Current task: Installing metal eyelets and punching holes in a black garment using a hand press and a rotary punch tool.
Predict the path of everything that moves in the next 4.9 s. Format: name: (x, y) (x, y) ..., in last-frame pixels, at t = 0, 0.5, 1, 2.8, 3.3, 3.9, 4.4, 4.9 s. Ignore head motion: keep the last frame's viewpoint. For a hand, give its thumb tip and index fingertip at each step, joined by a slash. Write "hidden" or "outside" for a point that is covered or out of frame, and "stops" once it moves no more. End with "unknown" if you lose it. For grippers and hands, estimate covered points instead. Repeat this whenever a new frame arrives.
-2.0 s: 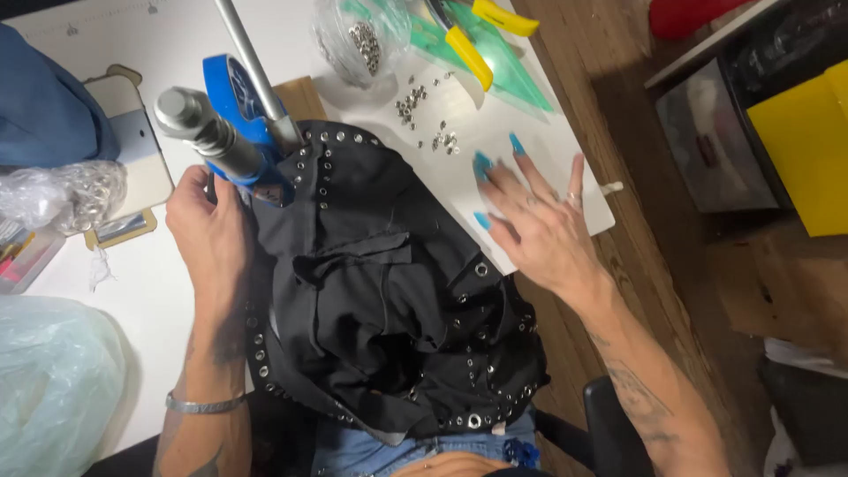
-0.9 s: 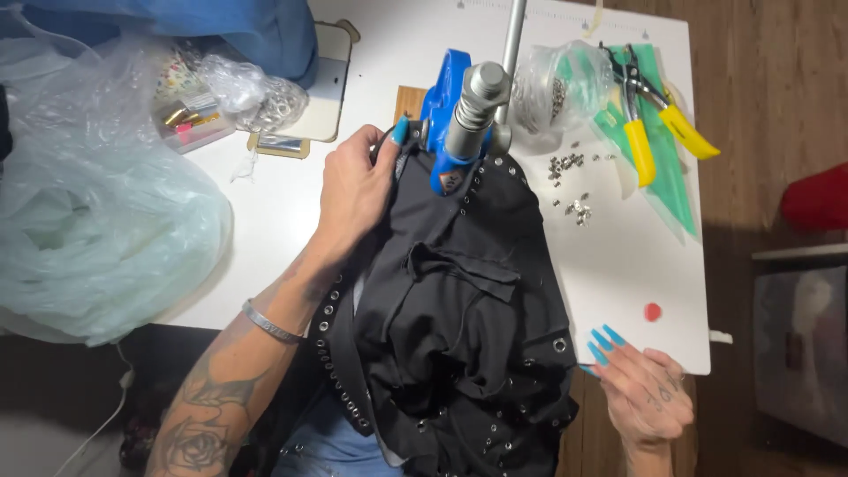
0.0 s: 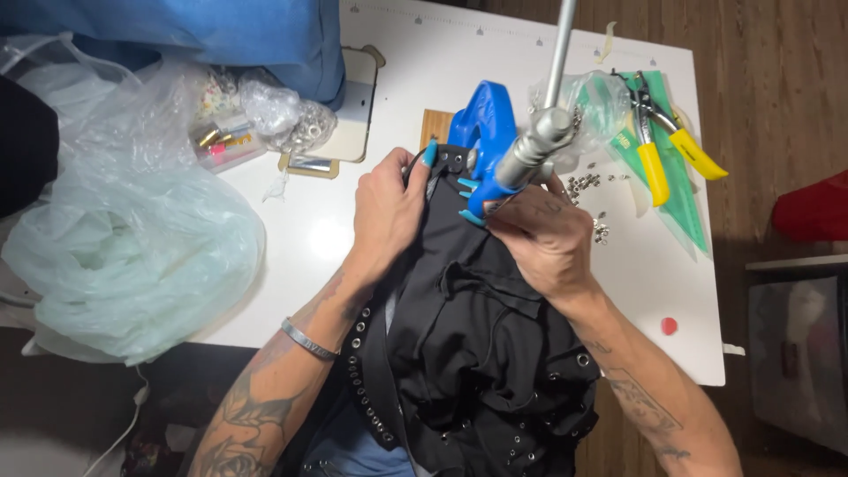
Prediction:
black garment with metal eyelets: (470, 318) (466, 322) (471, 319) (477, 318) (470, 319) (472, 325) (489, 317) (482, 362)
metal lever of the blue hand press: (564, 27) (564, 27) (564, 27) (681, 143) (612, 242) (556, 79) stops
left hand: (427, 153)/(419, 180) (424, 155)/(418, 184) (425, 153)/(420, 182) (426, 151)/(418, 178) (415, 154)/(408, 181) (436, 155)/(414, 187) (435, 147)/(420, 162) (390, 273)/(382, 277)
right hand: (485, 210)/(487, 211) (467, 224)/(472, 217) (466, 227)/(471, 216) (830, 387)/outside (795, 329)/(732, 359) (562, 176)/(566, 146) (587, 181)/(597, 184) (530, 314)/(543, 282)

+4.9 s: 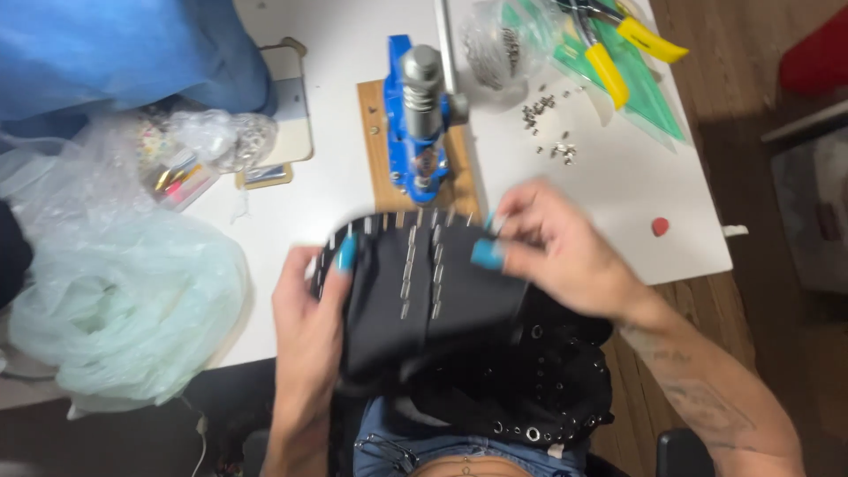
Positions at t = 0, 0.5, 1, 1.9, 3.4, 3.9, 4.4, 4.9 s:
black garment with metal eyelets: (457, 318) (474, 345) (462, 349) (455, 358) (454, 323) (457, 295) (455, 311) (454, 299)
left hand: (349, 260)/(344, 266) (384, 300)/(367, 326) (378, 304)/(359, 330) (373, 304)/(352, 330) (335, 223)/(344, 242) (322, 170)/(324, 179) (323, 214)/(334, 229) (307, 185)/(318, 200)
right hand: (491, 260)/(495, 226) (567, 176)/(602, 164) (558, 162)/(575, 161) (415, 184)/(418, 176) (516, 191)/(530, 177) (478, 123)/(503, 114) (503, 167)/(520, 152) (486, 144)/(501, 129)

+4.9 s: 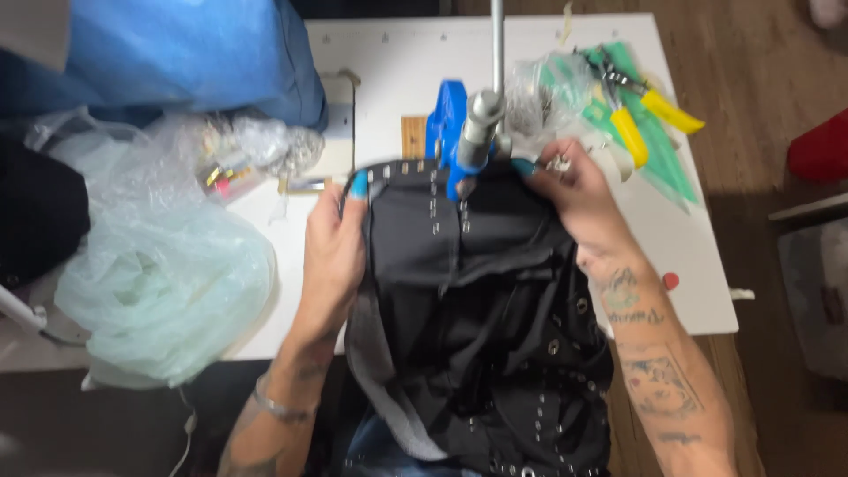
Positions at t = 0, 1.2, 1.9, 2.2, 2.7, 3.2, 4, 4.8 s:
black garment with metal eyelets: (474, 311) (484, 295) (483, 290) (485, 283) (493, 284) (474, 295) (489, 300) (471, 297)
left hand: (356, 188)/(362, 203) (378, 163)/(367, 161) (385, 148)/(372, 159) (386, 143)/(374, 162) (387, 148)/(376, 161) (374, 154)/(366, 167) (386, 146)/(374, 172) (378, 151)/(369, 167)
right hand: (521, 174)/(536, 162) (523, 173)/(544, 150) (584, 228)/(596, 190) (597, 226)/(602, 187) (604, 240)/(615, 202) (599, 280)/(593, 239) (636, 336)/(634, 314) (475, 200)/(475, 200)

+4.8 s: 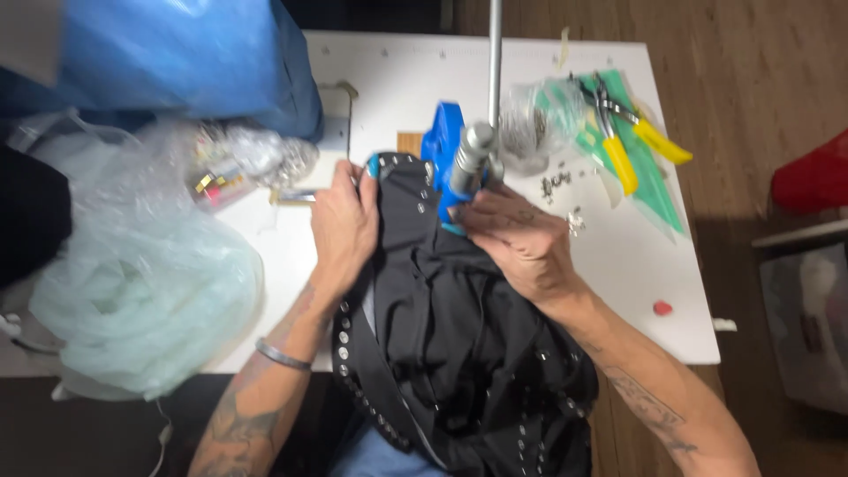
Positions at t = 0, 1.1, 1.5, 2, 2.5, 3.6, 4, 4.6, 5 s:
black garment with metal eyelets: (457, 318) (464, 316) (461, 321) (461, 323) (460, 332) (459, 327) (465, 318) (467, 299) (473, 315)
metal lever of the blue hand press: (494, 46) (494, 46) (494, 46) (494, 46) (485, 27) (520, 251) (508, 172) (495, 85) (495, 85)
left hand: (371, 168)/(361, 183) (371, 167)/(363, 184) (370, 169)/(363, 186) (370, 169)/(364, 187) (364, 174)/(359, 191) (360, 172)/(358, 188) (362, 165)/(357, 182) (380, 179)/(378, 183) (394, 196)/(393, 187)
right hand: (464, 224)/(464, 224) (456, 229)/(455, 221) (457, 234)/(455, 226) (456, 240)/(455, 224) outside (690, 397)/(653, 443) unknown

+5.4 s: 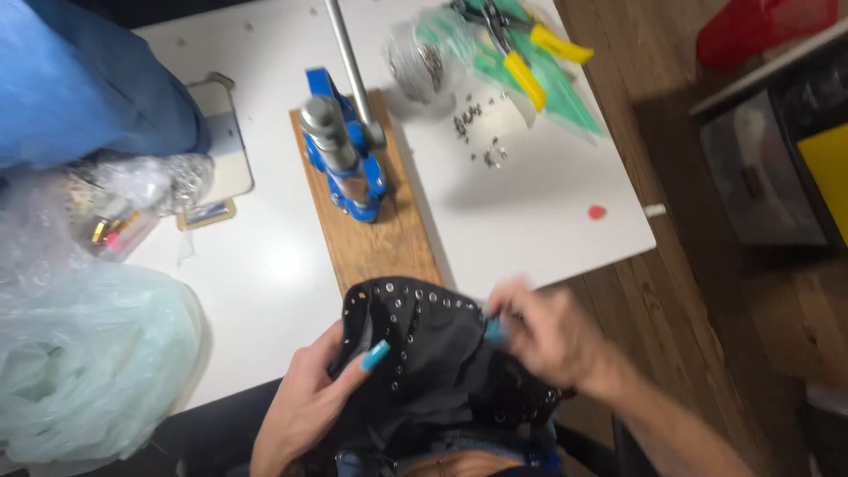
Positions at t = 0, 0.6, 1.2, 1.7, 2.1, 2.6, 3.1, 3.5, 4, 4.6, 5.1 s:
black garment with metal eyelets: (437, 371) (450, 389) (436, 403) (440, 403) (454, 425) (414, 330) (405, 294) (402, 284) (406, 287) (404, 287) (410, 274)
left hand: (374, 353)/(381, 335) (462, 462)/(433, 465) (454, 461)/(429, 464) (438, 457)/(418, 451) (403, 397)/(409, 374) (322, 223)/(328, 255) (275, 138)/(290, 179) (280, 125)/(291, 176) (284, 141)/(305, 181) (288, 145)/(306, 178) (295, 147)/(306, 179)
right hand: (498, 314)/(501, 308) (458, 164)/(467, 139) (357, 202)/(372, 194) (354, 211)/(349, 194) (456, 361)/(432, 367) (384, 201)/(377, 221) (363, 177)/(369, 165) (405, 164)/(401, 171) (380, 170)/(391, 188) (397, 174)/(422, 183) (521, 148)/(523, 111)

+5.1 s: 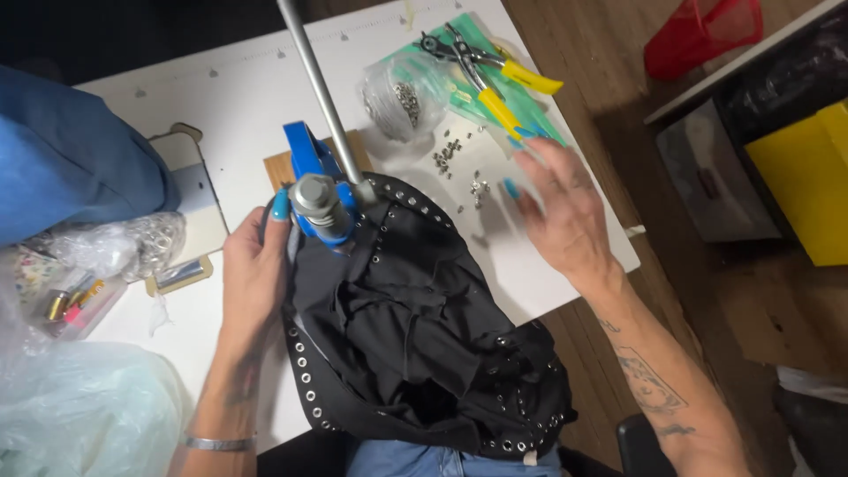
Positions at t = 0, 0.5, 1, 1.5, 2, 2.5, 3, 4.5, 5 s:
black garment with metal eyelets: (413, 325) (413, 320) (413, 321) (417, 331) (420, 320) (428, 325) (432, 325) (372, 332) (378, 337)
small metal washer ring: hidden hidden hidden (480, 220) (523, 253) (534, 274) hidden hidden hidden
left hand: (285, 204)/(297, 235) (288, 199)/(298, 239) (286, 206)/(297, 243) (288, 207)/(300, 245) (290, 210)/(302, 246) (297, 205)/(304, 244) (302, 212)/(323, 241) (258, 213)/(281, 246) (262, 212)/(283, 245)
right hand: (514, 189)/(515, 155) (490, 250)/(476, 207) (494, 236)/(495, 189) (487, 253)/(480, 210) (517, 286)/(518, 248) (546, 295)/(548, 262) (544, 319)/(538, 287) (352, 251)/(355, 251) (324, 267)/(332, 269)

